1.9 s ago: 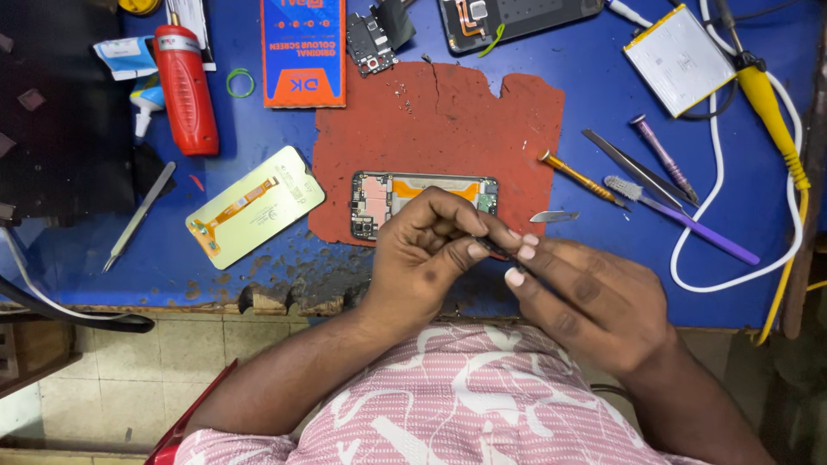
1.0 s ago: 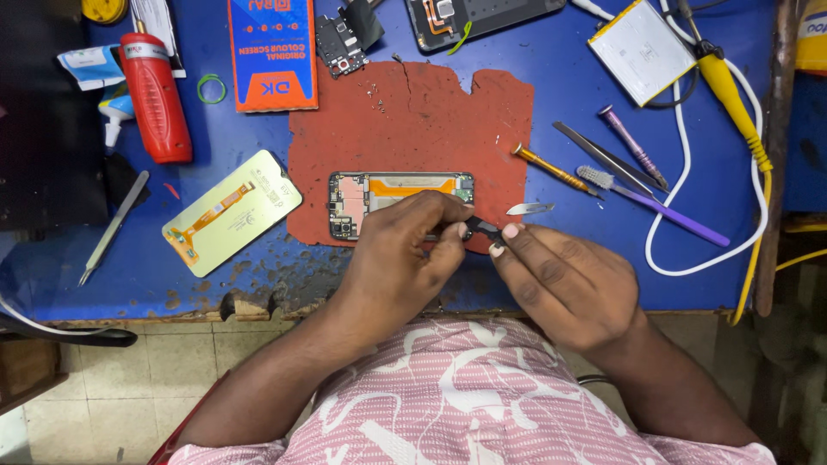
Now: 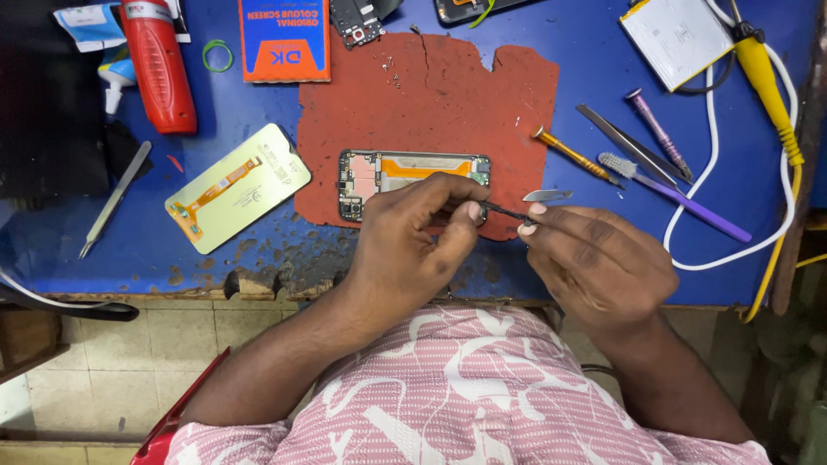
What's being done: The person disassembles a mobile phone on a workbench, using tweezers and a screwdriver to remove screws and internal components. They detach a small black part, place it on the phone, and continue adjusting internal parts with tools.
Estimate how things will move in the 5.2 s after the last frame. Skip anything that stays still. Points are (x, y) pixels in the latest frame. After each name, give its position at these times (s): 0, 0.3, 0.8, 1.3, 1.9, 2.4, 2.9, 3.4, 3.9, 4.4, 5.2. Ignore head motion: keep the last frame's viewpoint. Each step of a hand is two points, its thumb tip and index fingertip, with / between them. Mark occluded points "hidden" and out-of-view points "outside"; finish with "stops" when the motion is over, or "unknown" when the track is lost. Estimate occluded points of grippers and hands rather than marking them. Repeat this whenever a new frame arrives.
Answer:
small black phone part: (505, 212) (499, 216) (501, 217) (500, 219) (497, 222) (500, 220) (499, 222) (496, 224) (474, 220) (473, 250) (482, 247)
small scalpel blade: (547, 195) (547, 195) (547, 195) (547, 195) (547, 195) (547, 195) (547, 195) (547, 195) (547, 195) (536, 194) (527, 220)
left hand: (474, 207)/(481, 194) (474, 210)/(474, 202) (474, 212)/(474, 204) (475, 214)/(472, 208) (474, 216)/(470, 209) (470, 212)/(473, 203) (471, 213)/(475, 208) (466, 212)/(468, 209) (457, 217)/(461, 205) (468, 227)/(476, 205) (478, 220)/(490, 209)
right hand: (526, 229)/(536, 226) (514, 236)/(524, 236) (513, 238)/(524, 235) (513, 242)/(522, 237) (508, 243)/(515, 238) (510, 245)/(518, 238) (512, 245)/(521, 243) (511, 249)/(522, 247) (548, 238)/(547, 234) (551, 205)/(559, 188) (528, 227)/(533, 213)

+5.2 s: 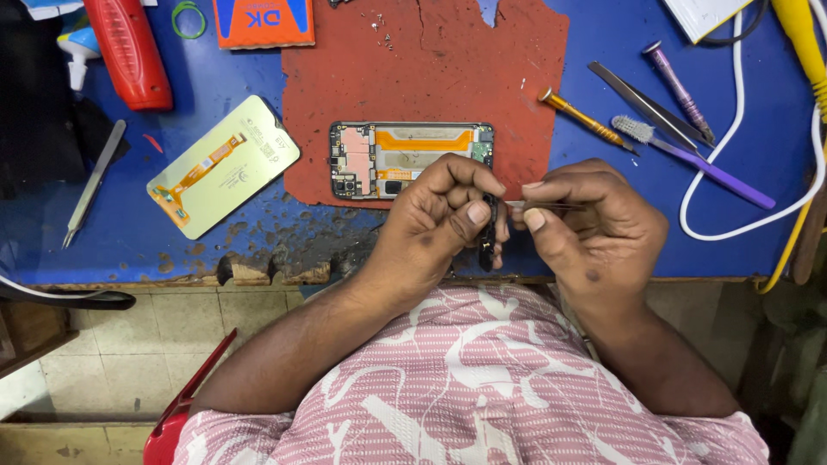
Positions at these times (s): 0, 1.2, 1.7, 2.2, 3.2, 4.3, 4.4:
small black phone part: (487, 234) (491, 242) (487, 246) (493, 225) (438, 197) (488, 173) (489, 171)
small scalpel blade: (536, 204) (511, 220) (505, 235) (558, 195) (569, 187) stops
left hand: (482, 205)/(496, 192) (490, 214)/(502, 203) (489, 215)/(502, 205) (487, 204)/(491, 184) (424, 178)/(430, 147) (446, 217)/(473, 209) (442, 215)/(472, 206)
right hand: (537, 212)/(542, 196) (523, 215)/(517, 209) (525, 238)/(518, 231) (559, 197)/(575, 179) (616, 173)/(656, 189) (618, 137)/(628, 128) (621, 130)/(629, 128)

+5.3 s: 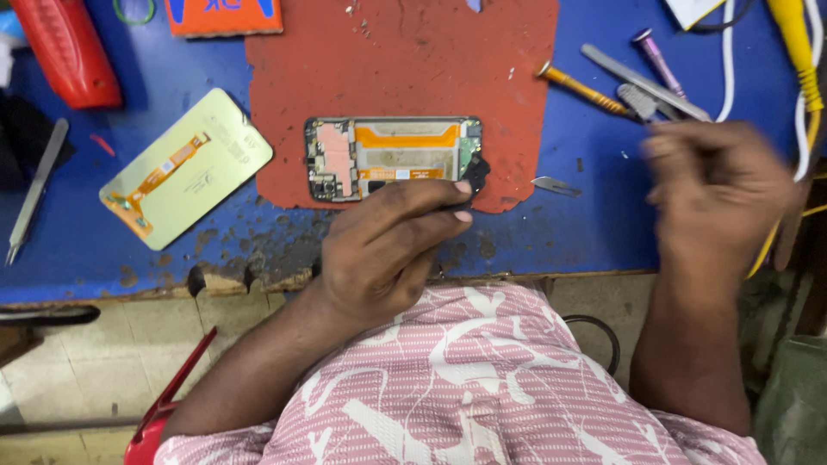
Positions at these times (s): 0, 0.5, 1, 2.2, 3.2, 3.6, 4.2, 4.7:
small black phone part: (474, 177) (520, 193) (482, 168) (482, 163) (476, 159) (496, 157) stops
gold screwdriver: (589, 94) (589, 94) (589, 94) (589, 94) (589, 94) (589, 94) (589, 94) (718, 48)
pointed steel tweezers: (646, 84) (664, 87) stops
purple toothbrush: (659, 116) (714, 139) stops
left hand: (437, 224)/(459, 217) (478, 249)/(489, 219) (456, 219)/(477, 200) (473, 233)/(475, 197) (430, 220)/(463, 201) (445, 211)/(470, 191) (442, 218)/(485, 182) (434, 216)/(479, 190)
right hand: (659, 133)/(669, 131) (533, 158)/(547, 131) (482, 145)/(488, 127) (482, 168)/(492, 132) (633, 151)/(633, 144) (511, 229)/(496, 198) (605, 118)/(605, 99) (674, 63)/(675, 56)

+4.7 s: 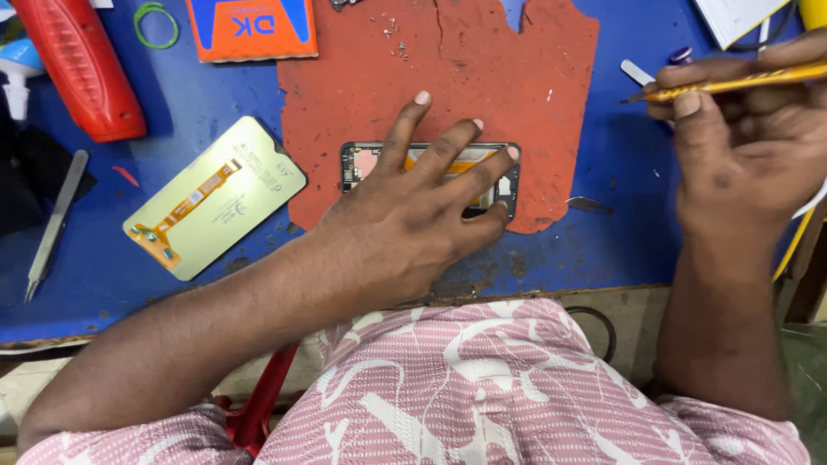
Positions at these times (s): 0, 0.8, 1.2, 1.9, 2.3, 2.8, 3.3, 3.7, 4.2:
gold screwdriver: (737, 84) outside outside (663, 166) (614, 189) (605, 191) (543, 182) (538, 189) (531, 198)
left hand: (446, 237)/(491, 211) (484, 252)/(503, 221) (491, 249)/(501, 220) (478, 245)/(497, 207) (479, 249)/(503, 209) (480, 247)/(499, 209) (474, 260)/(497, 218) stops
right hand: (685, 88)/(687, 81) outside outside (622, 164)/(715, 149) (578, 184)/(644, 178) (568, 187)/(635, 176) (526, 202)/(553, 178) (532, 219)/(559, 201) (525, 204)/(560, 192)

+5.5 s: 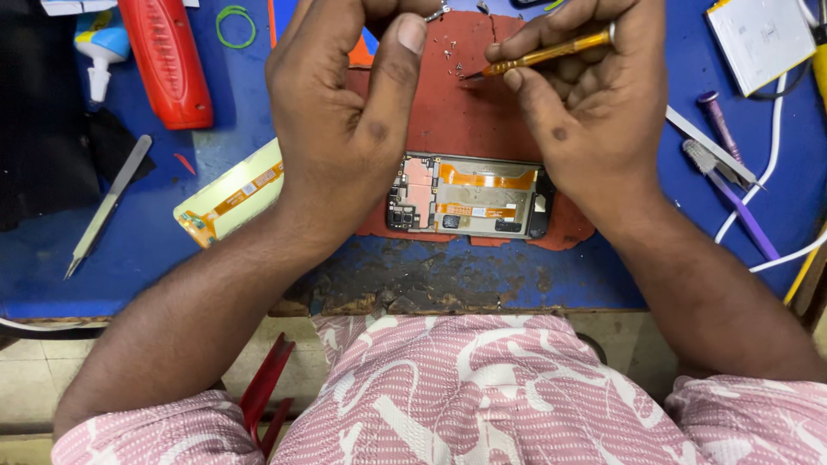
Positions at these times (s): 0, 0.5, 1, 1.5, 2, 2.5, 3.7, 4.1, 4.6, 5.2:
gold screwdriver: (543, 54) (620, 103) (612, 151) (607, 173) (628, 178) (584, 169) (569, 164) hidden hidden hidden
left hand: (415, 16)/(419, 22) (494, 158)/(498, 109) (495, 166)/(485, 151) (509, 215)/(515, 144) (484, 241)/(504, 147) (493, 274)/(532, 215) (486, 246)/(525, 212) (491, 250)/(524, 215) (485, 242)/(522, 213) (487, 241)/(524, 215)
right hand: (526, 72)/(569, 40) (592, 109)/(683, 67) (582, 157)/(653, 135) (581, 182)/(654, 156) (608, 174)/(658, 163) (574, 173)/(613, 159) (555, 168)/(590, 160) (567, 182)/(594, 159) (568, 174)/(593, 150) (560, 177)/(578, 147)

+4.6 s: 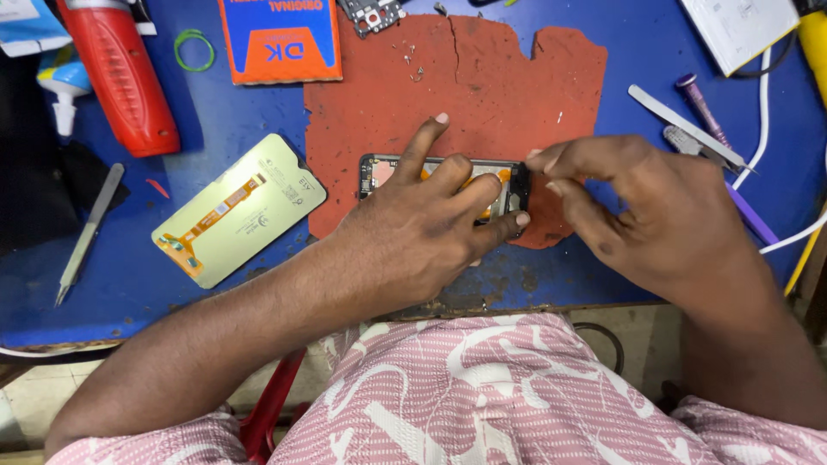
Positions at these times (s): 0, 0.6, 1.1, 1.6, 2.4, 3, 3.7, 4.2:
gold screwdriver: hidden hidden (665, 156) (584, 218) (617, 165) (473, 30) (579, 57) (610, 154)
left hand: (477, 252)/(512, 221) (478, 251)/(514, 223) (470, 259)/(512, 219) (474, 265)/(500, 230) (465, 254)/(505, 230) (466, 251)/(511, 229) (491, 195)/(478, 179) (496, 208)/(490, 171)
right hand: (553, 184)/(574, 161) (545, 188)/(558, 159) (616, 161)/(682, 127) (553, 217)/(593, 204) (581, 166)/(638, 160) (491, 39)/(496, 26) (550, 83)/(617, 37) (582, 159)/(666, 134)

